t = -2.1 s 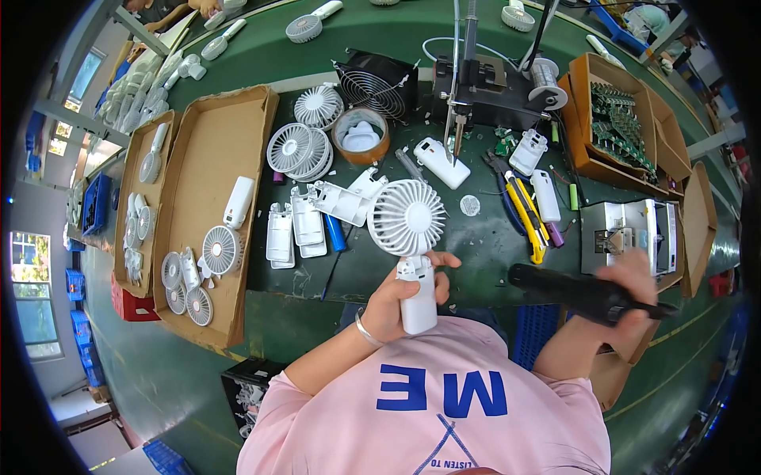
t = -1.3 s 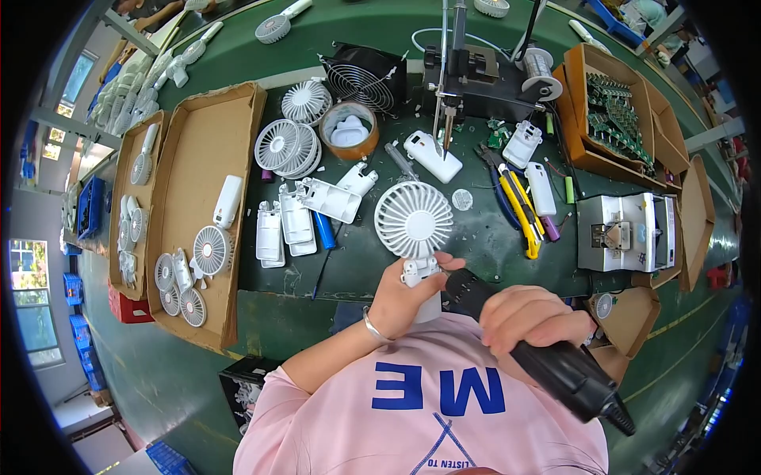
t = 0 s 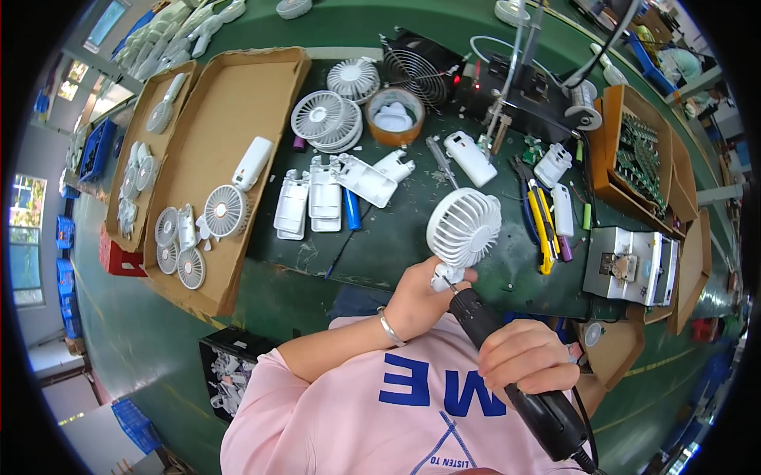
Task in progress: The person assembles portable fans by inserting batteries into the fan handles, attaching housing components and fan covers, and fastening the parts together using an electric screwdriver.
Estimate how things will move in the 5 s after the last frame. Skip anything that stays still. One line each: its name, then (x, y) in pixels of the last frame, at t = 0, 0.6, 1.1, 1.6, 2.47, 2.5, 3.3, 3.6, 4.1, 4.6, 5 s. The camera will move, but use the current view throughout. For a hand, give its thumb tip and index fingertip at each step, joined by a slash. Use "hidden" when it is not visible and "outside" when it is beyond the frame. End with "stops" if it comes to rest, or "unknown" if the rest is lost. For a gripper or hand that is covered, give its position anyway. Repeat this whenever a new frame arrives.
white handheld fan: (460, 240) (249, 44) (259, 6) stops
black electric screwdriver: (520, 374) (554, 289) (560, 291) (546, 313) (564, 300) (565, 300) (583, 258) stops
white handheld fan: (235, 195) (235, 195) (252, 190) (234, 195) (417, 209) (418, 209) (415, 213) (441, 254) (361, 265) (370, 249) (371, 283)
round white fan grille: hidden hidden hidden hidden hidden hidden hidden hidden (394, 262) (441, 243) (455, 232)
left hand: (463, 286)/(465, 265) (287, 90)/(270, 77) (243, 210)/(223, 186) (232, 198)/(185, 174) (425, 253)/(423, 216) (427, 255)/(425, 217) (380, 238)/(423, 232) (419, 284)/(434, 265) (351, 293)/(385, 216) (400, 263)/(367, 219) (409, 302)/(344, 236)
right hand: (508, 401)/(530, 377) (590, 325)/(560, 251) (601, 326)/(572, 258) (554, 369)/(550, 285) (584, 350)/(565, 271) (587, 349)/(567, 270) (600, 271)/(582, 247) (481, 298)/(498, 248) (377, 293)/(396, 221) (427, 251)/(433, 210) (419, 253)/(408, 232)

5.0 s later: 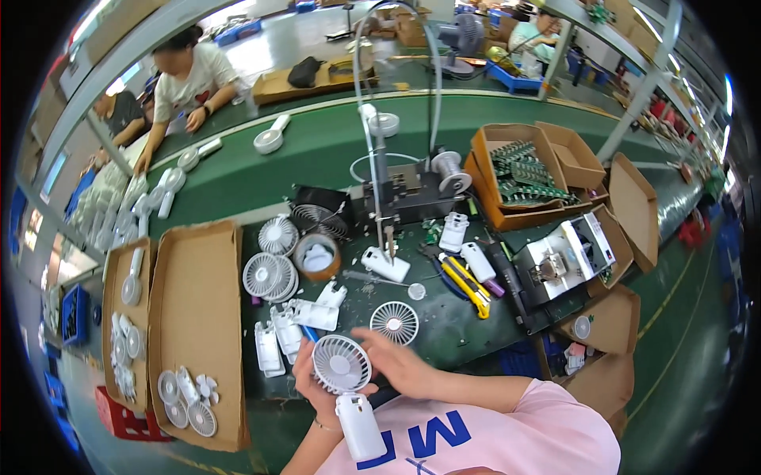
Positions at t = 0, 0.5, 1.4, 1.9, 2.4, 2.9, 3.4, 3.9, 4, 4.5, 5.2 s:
white handheld fan: (347, 386) (356, 390) (352, 366) (346, 347) (378, 354) (378, 354) (406, 364) (234, 301) (230, 289) (161, 195) (161, 195)
round white fan grille: (169, 386) (165, 383) (381, 393) (379, 357) (391, 333) (391, 332) (420, 366) (221, 280) (221, 269) hidden hidden
left hand: (380, 388)/(309, 357) (163, 386)/(156, 381) (349, 384)/(360, 379) (341, 366)/(367, 365) (399, 389)/(365, 337) (400, 375)/(375, 342) (423, 381)/(395, 353) (222, 327)/(250, 327) (215, 302)/(238, 300) (243, 270)/(235, 251) (205, 438)/(208, 423)
right hand: (370, 350)/(357, 338) (367, 356)/(346, 349) (361, 358)/(362, 314) (386, 395)/(370, 327) (399, 364)/(394, 307) (399, 367)/(390, 314) (439, 319)/(418, 337) (426, 329)/(424, 334) (421, 329)/(419, 334) (422, 328)/(420, 333) (341, 398)/(331, 391)

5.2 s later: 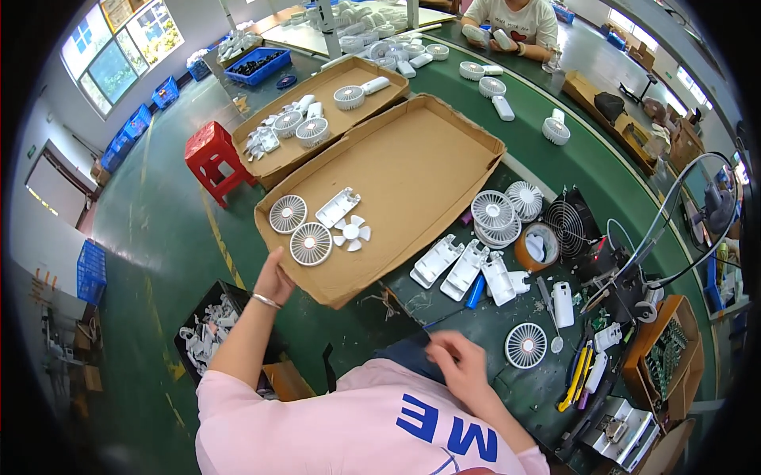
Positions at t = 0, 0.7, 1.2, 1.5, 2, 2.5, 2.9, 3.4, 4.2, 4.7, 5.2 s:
round white fan grille: (526, 346) (526, 346) (526, 346) (526, 346) (526, 346) (526, 346) (523, 346) (529, 343) (510, 217) stops
shallow cardboard tray: (380, 196) (410, 164) (465, 172) (482, 170) (312, 83) (335, 114) stops
white handheld fan with orange ring: (357, 94) (357, 94) (357, 94) (357, 94) (357, 94) (357, 94) (426, 139) (398, 127) (450, 331) (500, 331) (530, 334)
left hand: (282, 247)/(297, 240) (379, 211)/(389, 194) (381, 256)/(391, 237) (399, 311)/(414, 281) (242, 143)/(254, 140) (299, 142)/(286, 131) (427, 161)/(414, 129) (397, 122)/(388, 94) (437, 365)/(458, 331) (490, 362)/(512, 332) (524, 363)/(539, 344)
right hand: (436, 350)/(436, 337) (407, 308)/(427, 275) (447, 310)/(465, 278) (429, 313)/(459, 274) (480, 368)/(479, 355) (501, 369)/(527, 349) (499, 366)/(524, 351) (499, 364)/(532, 349) (517, 226)/(530, 227) (566, 409)/(554, 399) (573, 455)/(570, 432)

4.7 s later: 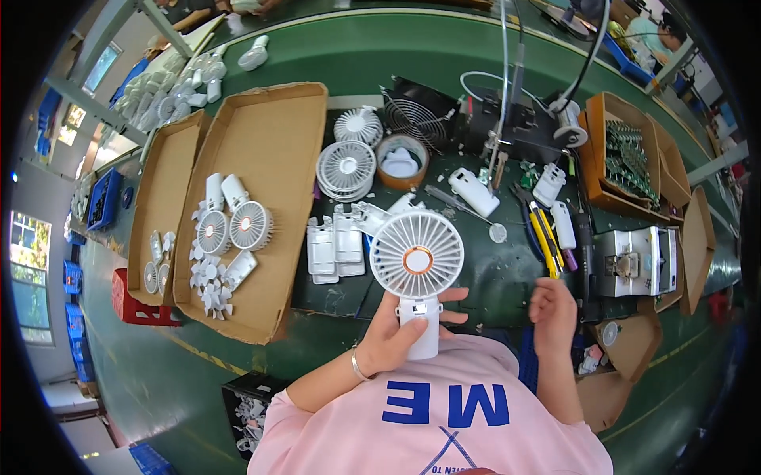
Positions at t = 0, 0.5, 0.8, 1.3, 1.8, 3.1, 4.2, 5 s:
black electric screwdriver: (586, 258) (586, 258) (613, 261) (604, 315) (607, 289) (564, 314) (599, 258) (586, 263)
white handheld fan with orange ring: (417, 277) (465, 253) (455, 253) (444, 259) (450, 265) (443, 269) (441, 275) (434, 278)
left hand: (427, 317)/(430, 268) (459, 298)/(471, 255) (462, 310)/(468, 257) (418, 284)/(442, 277) (465, 297)/(467, 282) (467, 303)/(469, 288) (456, 294)/(458, 264) (448, 288)/(446, 273)
right hand: (558, 282)/(539, 280) (604, 309)/(584, 289) (645, 314)/(638, 284) (640, 350)/(601, 308) (614, 329)/(566, 276) (602, 369)/(574, 310) (598, 264)/(587, 255) (444, 312)/(454, 277)

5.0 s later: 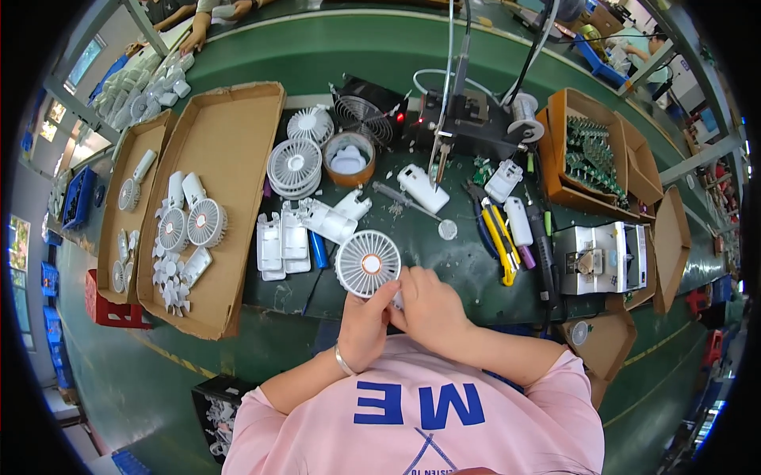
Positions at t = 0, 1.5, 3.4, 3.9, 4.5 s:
white handheld fan with orange ring: (376, 273) (363, 254) (334, 242) (347, 249) (357, 247)
white fan handle cover: hidden (447, 236) (442, 244) (374, 276) (376, 280)
left hand: (393, 284)/(391, 269) (380, 276)/(391, 256) (350, 252)/(361, 236) (375, 264)/(370, 244) (380, 267)/(378, 243)
right hand: (392, 309)/(401, 273) (395, 322)/(399, 314) (444, 268)/(450, 242) (385, 302)/(385, 272) (392, 306)/(391, 280)

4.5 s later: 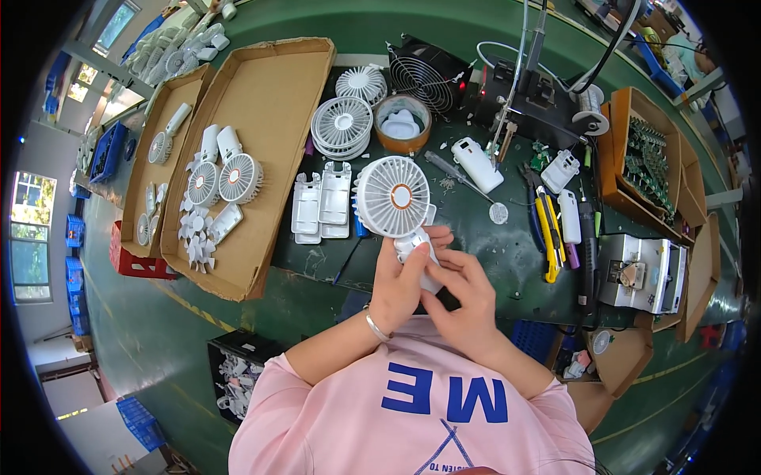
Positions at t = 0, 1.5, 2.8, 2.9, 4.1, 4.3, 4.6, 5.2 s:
black electric screwdriver: (589, 261) (625, 297) (529, 362) (521, 366) (556, 342) (570, 293) (572, 301) (574, 308)
white handheld fan with orange ring: (402, 220) (434, 255) (439, 247) (439, 249) (402, 235) (298, 160) (267, 2) (267, 2)
white fan handle cover: (419, 259) (434, 305) (440, 293) (438, 295) (418, 281) (333, 199) hidden hidden
left hand: (424, 245)/(425, 218) (442, 292)/(462, 267) (458, 293)/(467, 278) (457, 294)/(468, 280) (432, 278)/(427, 245) (355, 200)/(337, 170) (258, 89)/(246, 74) (211, 178)/(169, 166)
right hand: (430, 288)/(434, 261) (667, 359)/(665, 315) (491, 400)/(496, 380) (491, 404)/(497, 383) (590, 371)/(571, 323) (613, 333)/(580, 260) (612, 328)/(579, 261) (601, 341)/(573, 270)

